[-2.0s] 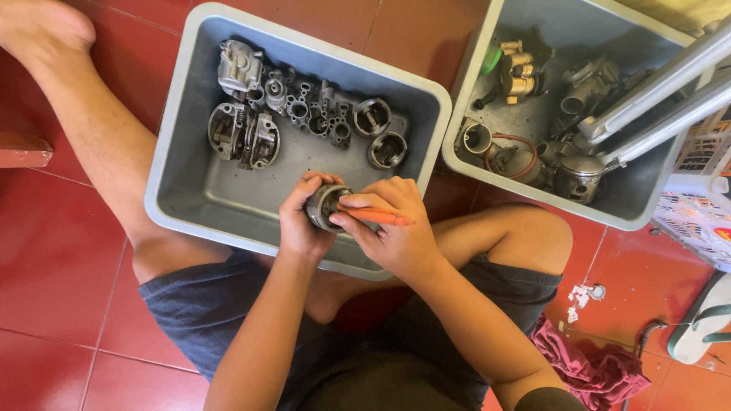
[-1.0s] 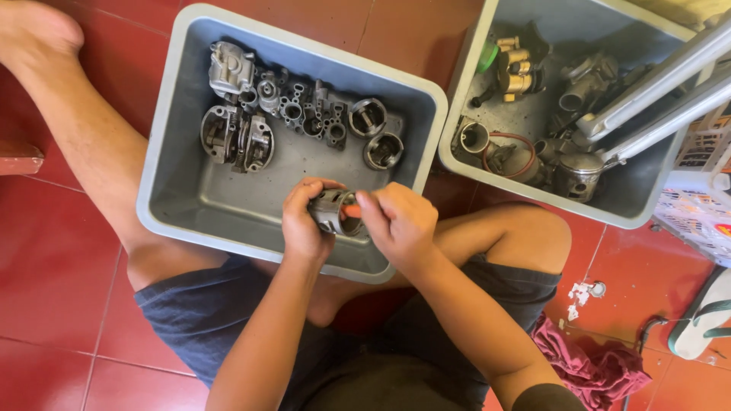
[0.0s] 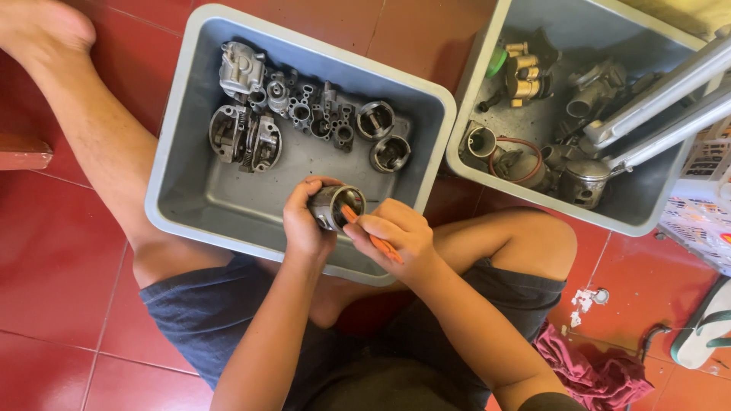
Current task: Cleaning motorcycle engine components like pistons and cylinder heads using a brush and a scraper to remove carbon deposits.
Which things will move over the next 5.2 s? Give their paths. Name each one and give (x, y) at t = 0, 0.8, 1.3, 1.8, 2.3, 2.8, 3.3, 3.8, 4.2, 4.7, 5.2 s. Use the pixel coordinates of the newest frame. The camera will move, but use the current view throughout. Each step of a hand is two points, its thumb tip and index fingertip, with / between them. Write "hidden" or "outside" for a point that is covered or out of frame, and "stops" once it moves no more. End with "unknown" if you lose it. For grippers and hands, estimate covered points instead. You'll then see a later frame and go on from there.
metal piston: (337, 208) (337, 214) (323, 213) (314, 216) (309, 199) (323, 198) (317, 210) (327, 215) (332, 218) (326, 205) (330, 198)
orange-handled brush: (368, 232) (388, 229) (446, 184) (396, 190) (412, 183) (397, 201) (385, 225) (402, 209) (395, 220) (362, 264) (423, 199)
left hand: (315, 183)/(333, 182) (318, 185)/(336, 182) (299, 184)/(326, 174) (292, 181)/(310, 170) (284, 172)/(309, 170) (278, 168)/(327, 162) (266, 182)/(319, 168) (281, 188)/(332, 173) (288, 192)/(337, 180) (271, 181)/(331, 175) (297, 179)/(316, 170)
right hand: (351, 222)/(356, 227) (375, 216)/(377, 225) (466, 161)/(452, 179) (387, 183)/(383, 187) (410, 170)/(405, 176) (372, 205)/(380, 191) (354, 225)/(371, 222) (371, 210)/(388, 207) (373, 219)/(383, 223) (334, 266)/(347, 252) (396, 203)/(391, 201)

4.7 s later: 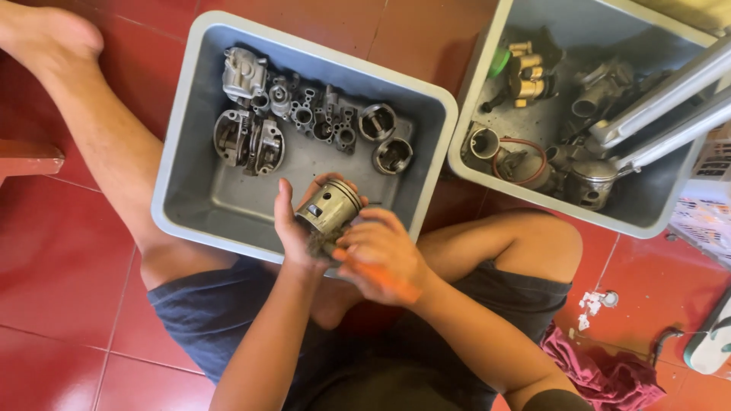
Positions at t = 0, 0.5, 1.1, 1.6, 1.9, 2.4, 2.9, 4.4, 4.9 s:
orange-handled brush: (363, 267) (424, 202) (410, 194) (409, 191) (412, 208) (366, 237) (390, 200) (392, 205) (365, 256)
left hand: (274, 184)/(334, 178) (300, 182)/(319, 174) (283, 175)/(335, 170) (290, 183)/(335, 181) (299, 183)/(340, 179) (287, 184)/(332, 186) (294, 199)/(322, 165) (294, 197)/(319, 180) (292, 190)/(320, 177)
right hand: (335, 269)/(348, 255) (397, 206)/(392, 204) (383, 200)/(383, 194) (386, 195)/(394, 187) (382, 211)/(391, 204) (345, 239)/(356, 226) (370, 200)/(383, 191) (371, 203)/(380, 196) (336, 254)/(345, 240)

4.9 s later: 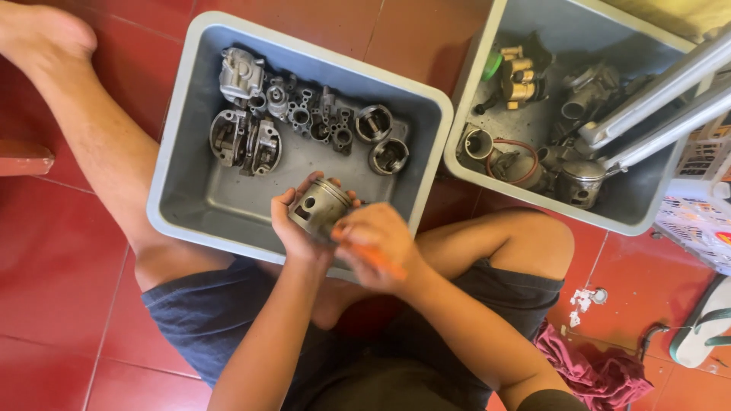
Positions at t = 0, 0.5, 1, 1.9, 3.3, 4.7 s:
metal piston: (320, 209) (324, 196) (334, 190) (325, 199) (327, 194) (361, 169)
orange-handled brush: (363, 251) (356, 244) (395, 203) (389, 200) (384, 183) (375, 146)
left hand: (289, 188)/(317, 174) (285, 177)/(328, 173) (293, 173)/(334, 170) (284, 177)/(331, 167) (278, 166)/(326, 167) (358, 152)/(343, 160)
right hand: (334, 249)/(344, 235) (334, 242)/(341, 231) (369, 206)/(380, 194) (363, 208)/(368, 199) (366, 185)/(372, 180) (407, 166)/(396, 122)

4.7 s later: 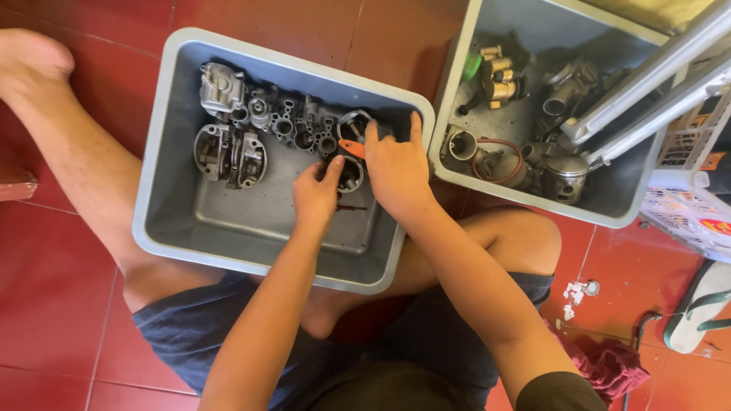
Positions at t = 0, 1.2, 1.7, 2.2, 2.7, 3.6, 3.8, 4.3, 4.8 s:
orange-handled brush: (360, 151) (364, 161) (441, 190) (567, 168) (559, 157) (571, 188) (577, 193) (558, 195) (592, 181)
grey metal carburetor: (463, 148) (463, 148) (463, 148) (482, 169) (462, 170) (453, 191) (476, 183) (480, 166) (479, 176)
thin red hose: (500, 156) (500, 156) (500, 156) hidden hidden hidden hidden (500, 181) (499, 144)
left hand: (343, 157)/(329, 166) (338, 176)/(324, 158) (391, 202)/(395, 197) (500, 170)/(520, 138) (471, 163)/(489, 140) (486, 186)/(484, 158) (514, 184)/(496, 155) (550, 165)/(521, 123) (529, 134)/(515, 155)
right hand: (393, 169)/(379, 126) (373, 184)/(374, 147) (420, 180)/(409, 172) (558, 149)/(549, 140) (562, 134)/(551, 127) (583, 164)/(552, 148) (590, 167)/(564, 156) (517, 188)/(518, 179) (567, 163)/(555, 161)

